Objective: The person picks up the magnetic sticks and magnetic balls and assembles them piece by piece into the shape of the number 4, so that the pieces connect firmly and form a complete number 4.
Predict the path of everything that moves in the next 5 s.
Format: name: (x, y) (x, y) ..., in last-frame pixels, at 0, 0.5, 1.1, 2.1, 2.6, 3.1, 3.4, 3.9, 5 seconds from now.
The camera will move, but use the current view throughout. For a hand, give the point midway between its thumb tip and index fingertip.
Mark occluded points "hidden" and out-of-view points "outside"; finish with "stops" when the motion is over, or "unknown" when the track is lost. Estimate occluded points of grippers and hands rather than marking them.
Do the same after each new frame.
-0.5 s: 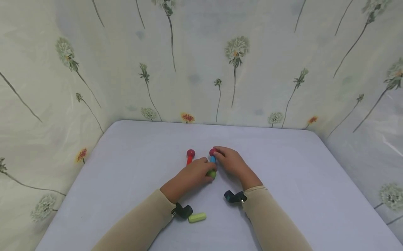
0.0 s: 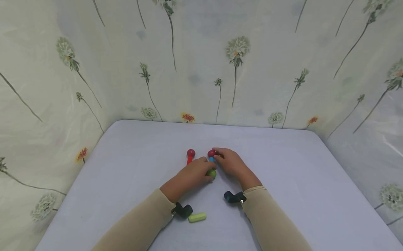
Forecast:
yellow-green magnetic stick: (197, 218) (197, 218) (197, 218) (197, 218) (200, 214) (210, 196) (209, 184) stops
dark blue magnetic ball: hidden hidden hidden (230, 166) (231, 164) (232, 164) (232, 163) (232, 163) (220, 174)
left hand: (222, 173) (221, 171) (215, 168) (213, 208) (210, 213) (218, 199) (218, 187) (217, 183) (216, 183)
right hand: (221, 152) (223, 147) (212, 154) (232, 158) (233, 162) (234, 162) (234, 162) (233, 163) (223, 174)

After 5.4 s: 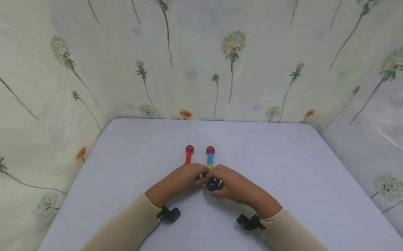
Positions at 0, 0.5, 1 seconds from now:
left hand: (216, 177) (213, 175) (201, 170)

